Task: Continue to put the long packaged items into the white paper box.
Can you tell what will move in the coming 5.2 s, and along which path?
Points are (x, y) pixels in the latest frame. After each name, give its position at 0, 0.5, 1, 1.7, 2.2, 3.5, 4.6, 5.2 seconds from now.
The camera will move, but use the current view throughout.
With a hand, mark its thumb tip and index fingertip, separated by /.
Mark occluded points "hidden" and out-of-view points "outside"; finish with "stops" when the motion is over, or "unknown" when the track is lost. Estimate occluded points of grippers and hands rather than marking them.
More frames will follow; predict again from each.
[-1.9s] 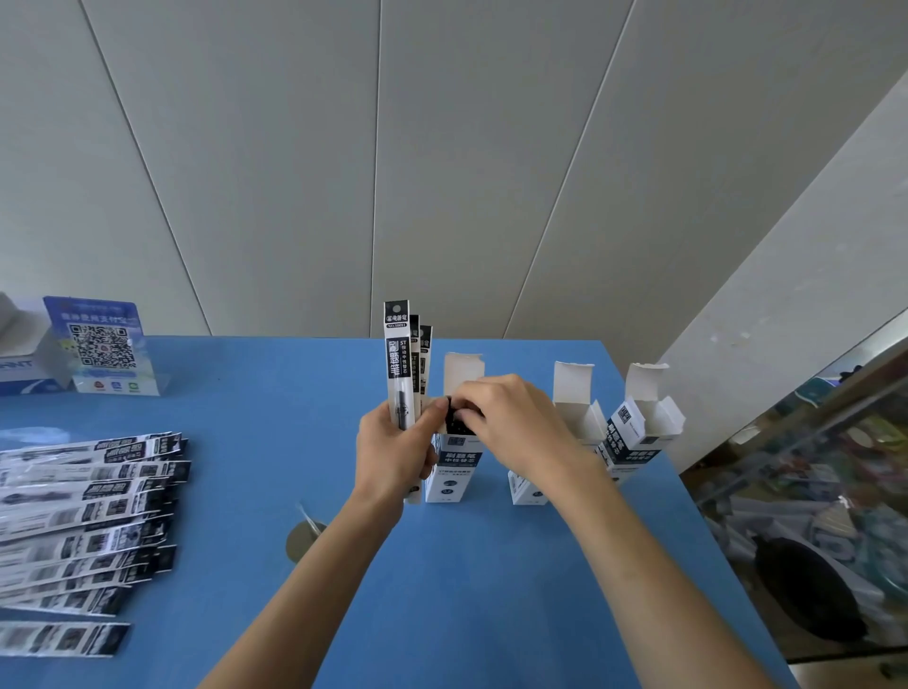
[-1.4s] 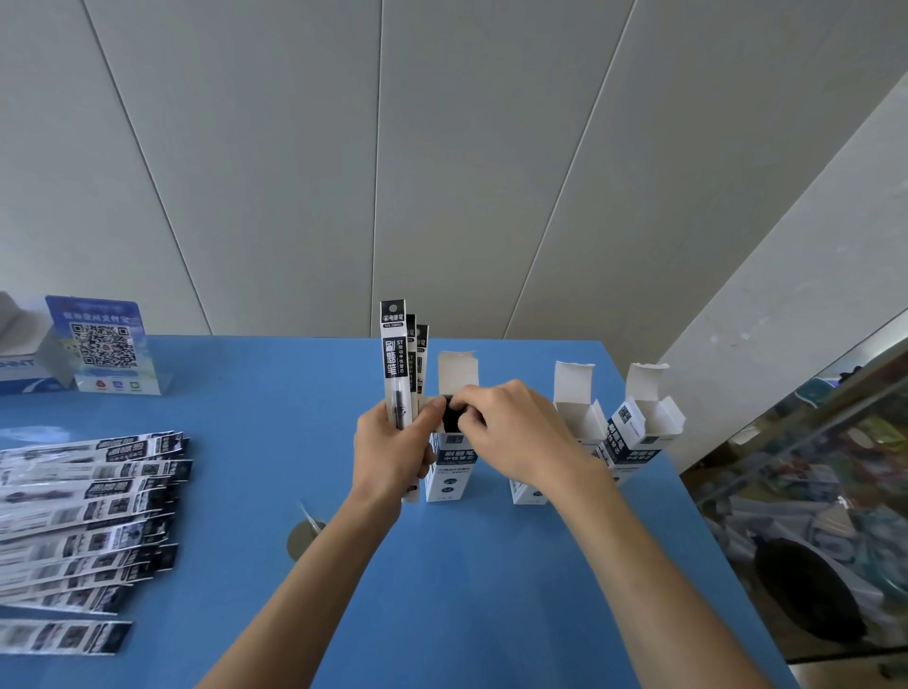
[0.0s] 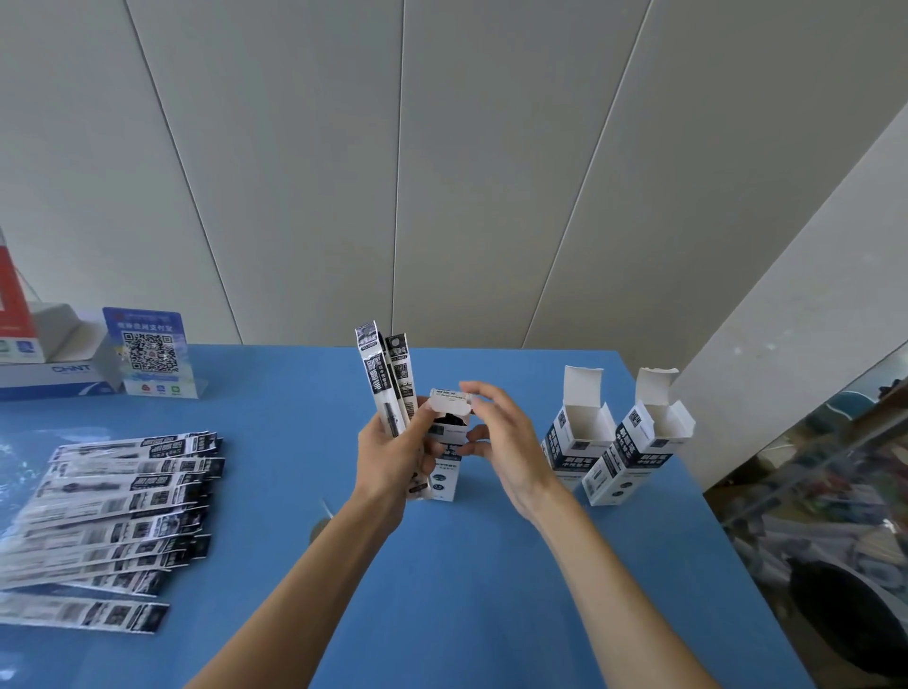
white paper box: (575, 440) (575, 440) (575, 440) (575, 440) (575, 440) (575, 440) (583, 450) (601, 468)
small bunch of packaged pen refills: (389, 393) (382, 394) (384, 394) (453, 371) (577, 435) (533, 387) (543, 383) (607, 390)
few packaged pen refills: hidden hidden hidden hidden hidden (656, 428) (588, 422) hidden
left hand: (428, 403)/(436, 407) (421, 396)/(432, 414) (427, 406)/(432, 412) (484, 426)/(458, 422) (595, 459)/(579, 481) (532, 408)/(527, 430) (569, 399)/(550, 428) (605, 413)/(608, 445)
right hand: (469, 400)/(452, 391) (451, 406)/(448, 391) (449, 410)/(449, 393) (477, 390)/(480, 380) (637, 408)/(602, 422) (666, 418)/(673, 422) (590, 374)/(596, 362) (602, 394)/(601, 397)

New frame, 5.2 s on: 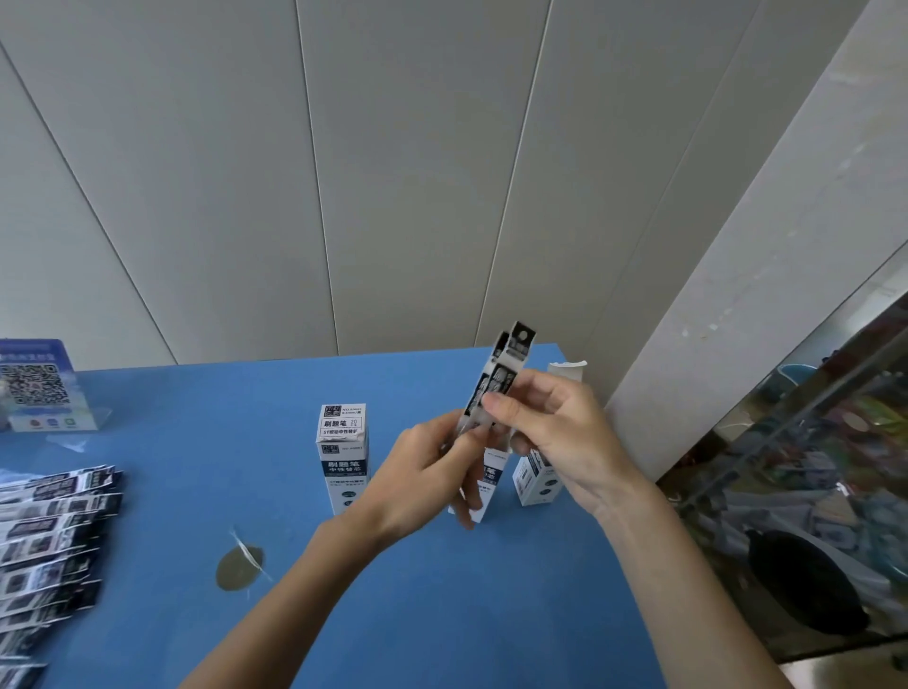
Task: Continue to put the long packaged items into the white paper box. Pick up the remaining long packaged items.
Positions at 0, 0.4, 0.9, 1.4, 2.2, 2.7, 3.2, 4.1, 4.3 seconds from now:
white paper box: (485, 477) (482, 458) (484, 462) (484, 462) (479, 469) (468, 482) stops
small bunch of packaged pen refills: (491, 393) (582, 357) (533, 366) (502, 397) hidden hidden hidden hidden hidden
left hand: (489, 418)/(494, 452) (497, 459)/(493, 387) (508, 452)/(483, 399) (506, 450)/(480, 400) (436, 539)/(395, 466) outside outside outside outside
right hand: (486, 398)/(486, 401) (581, 348)/(586, 354) (529, 360)/(535, 373) (492, 412)/(499, 400) (490, 484)/(486, 420) outside outside (59, 629)/(98, 572) (72, 629)/(109, 574)

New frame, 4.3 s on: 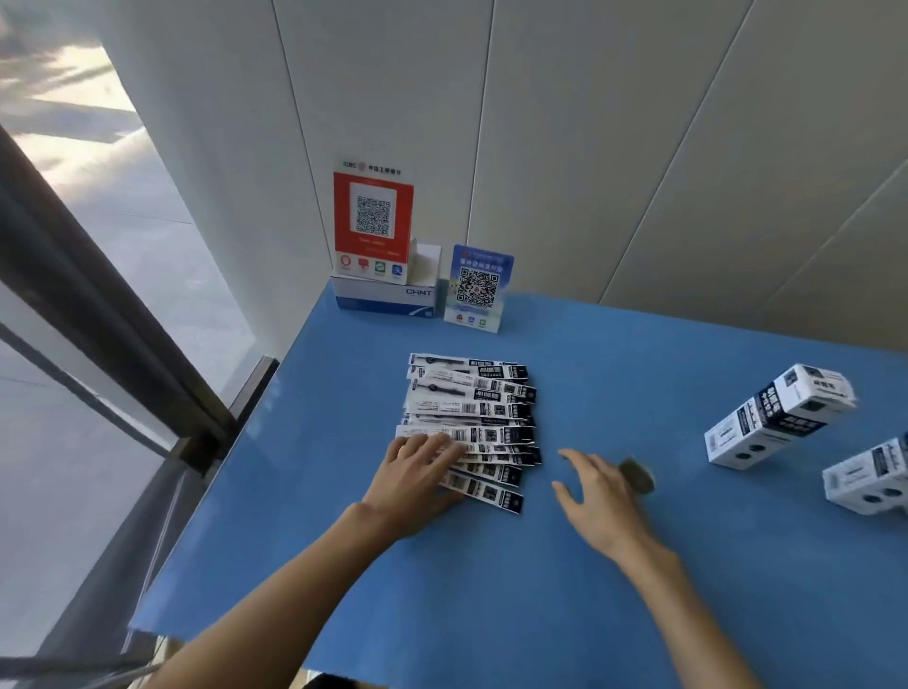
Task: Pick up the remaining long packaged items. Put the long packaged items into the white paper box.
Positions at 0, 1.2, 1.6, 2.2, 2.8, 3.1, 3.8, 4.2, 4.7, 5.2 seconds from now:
large bunch of packaged pen refills: (475, 483) (433, 476) (433, 476) (435, 475) (434, 474) (431, 475) (417, 449) (478, 449) (714, 555) outside
several packaged pen refills: hidden (474, 387) (476, 387) (482, 420) (489, 448) (491, 432) (512, 425) (619, 488) outside outside
left hand: (463, 498)/(459, 454) (389, 525)/(396, 481) (397, 518)/(401, 476) (398, 519)/(404, 475) (397, 519)/(402, 477) (396, 523)/(401, 477) (380, 471)/(378, 458) (457, 478)/(441, 471) (692, 598)/(682, 595) (906, 644)/(892, 642)
right hand: (556, 479)/(563, 448) (510, 425)/(519, 386) (526, 421)/(520, 412) (529, 414)/(523, 405) (523, 462)/(530, 472) (525, 446)/(535, 465) (540, 445)/(544, 468) (669, 504)/(661, 531) outside outside

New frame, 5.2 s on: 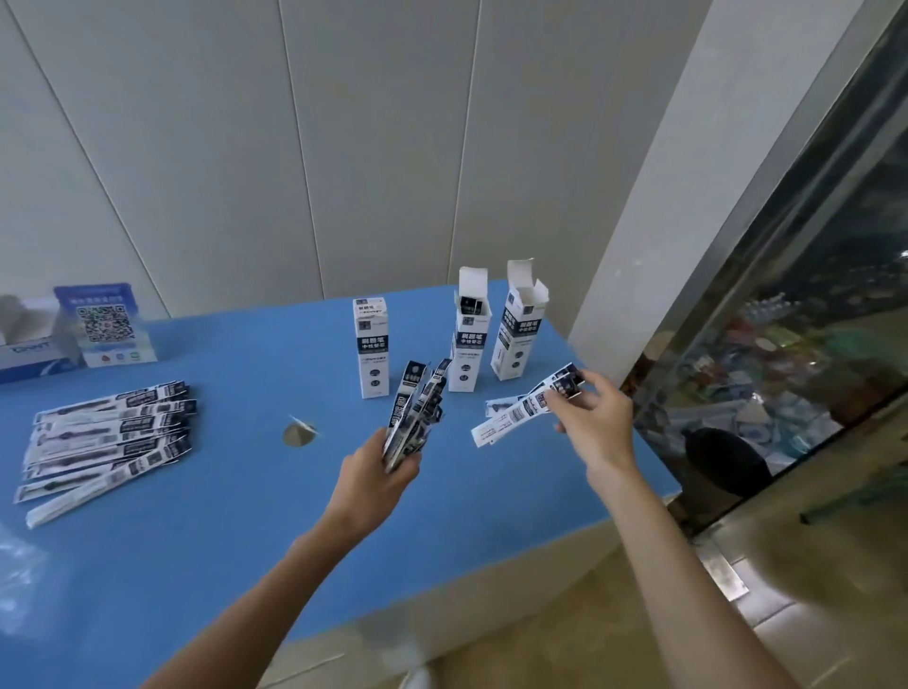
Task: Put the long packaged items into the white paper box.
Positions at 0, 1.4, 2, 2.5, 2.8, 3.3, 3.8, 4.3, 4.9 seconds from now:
large bunch of packaged pen refills: (410, 419) (435, 316) (433, 284) (433, 280) (440, 279) (429, 297) stops
several packaged pen refills: (528, 406) (488, 281) (528, 254) (544, 221) (527, 236) (518, 243) (489, 252) (471, 265) (468, 301)
left hand: (413, 456)/(403, 459) (480, 329)/(461, 343) (466, 294)/(459, 298) (457, 289)/(446, 295) (463, 294)/(452, 301) (452, 305)/(454, 305) stops
right hand: (547, 393)/(557, 381) (502, 254)/(496, 252) (516, 252)/(517, 264) (529, 225)/(531, 235) (513, 245)/(513, 251) (501, 248)/(501, 257) (477, 265)/(489, 273) (458, 286)/(486, 285) (467, 296)/(464, 297)

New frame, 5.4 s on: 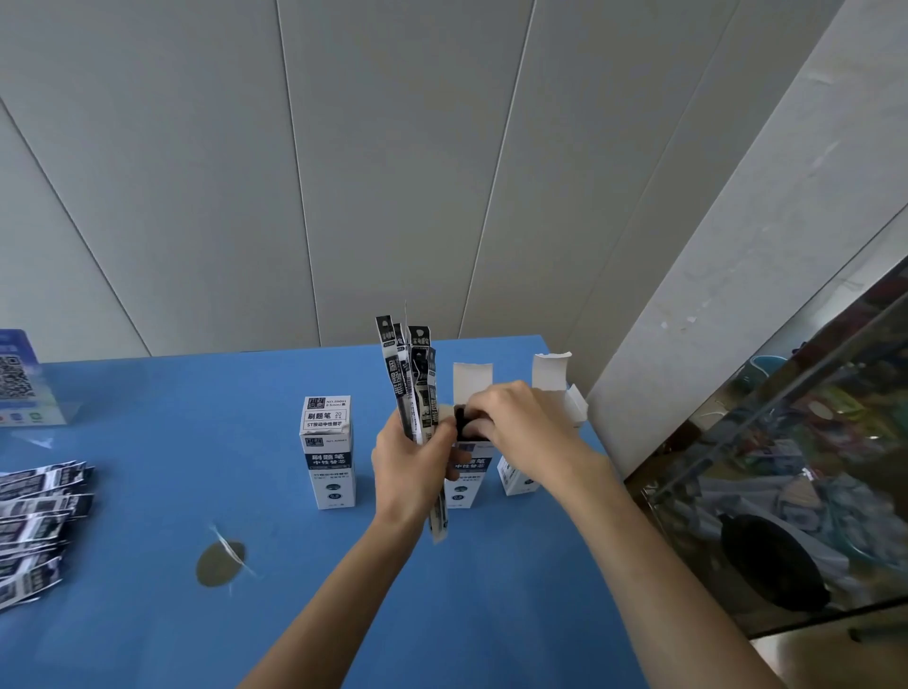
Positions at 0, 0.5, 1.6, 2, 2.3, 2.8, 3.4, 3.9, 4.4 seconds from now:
large bunch of packaged pen refills: (416, 403) (415, 397) (433, 417) (437, 417) (435, 416) (401, 384) (415, 385) (413, 402) (412, 411)
pair of packaged pen refills: hidden hidden (503, 446) (490, 454) (490, 450) (622, 337) (522, 352) (523, 358) (490, 371)
left hand: (448, 418)/(450, 419) (465, 420)/(450, 424) (480, 453)/(473, 453) (475, 454)/(470, 457) (474, 458)/(470, 448) (444, 404)/(428, 414) (448, 420)/(439, 413) (449, 441)/(444, 430) (450, 451)/(445, 438)
right hand: (467, 419)/(470, 420) (447, 388)/(455, 384) (498, 424)/(495, 432) (483, 436)/(484, 435) (471, 452)/(471, 452) (595, 333)/(602, 359) (503, 352)/(519, 381) (508, 359)/(532, 393) (478, 369)/(501, 398)

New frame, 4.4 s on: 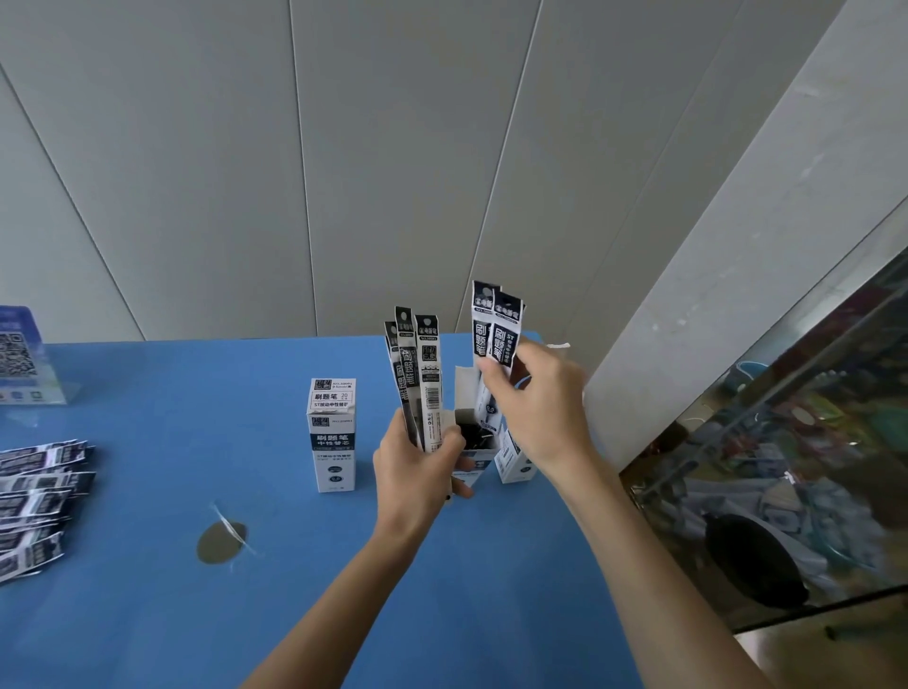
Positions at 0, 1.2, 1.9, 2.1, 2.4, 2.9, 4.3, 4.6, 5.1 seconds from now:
large bunch of packaged pen refills: (417, 393) (411, 383) (413, 383) (417, 382) (414, 380) (447, 364) (417, 367) stops
pair of packaged pen refills: (494, 355) (465, 403) (465, 403) (469, 412) (467, 411) hidden hidden hidden hidden
pair of packaged pen refills: hidden hidden hidden hidden hidden (475, 356) (525, 331) (517, 333) (519, 343)
left hand: (453, 432)/(448, 420) (446, 420)/(441, 411) (452, 411)/(446, 406) (455, 411)/(449, 406) (458, 405)/(448, 402) (489, 414)/(467, 390) (456, 398)/(440, 397) (454, 403)/(442, 402) (451, 404)/(436, 409)
right hand: (483, 353)/(503, 381) (474, 410)/(468, 389) (472, 404)/(470, 389) (479, 395)/(469, 389) (477, 397)/(462, 389) (457, 371)/(455, 366) (513, 337)/(523, 361) (507, 338)/(517, 361) (511, 352)/(517, 369)

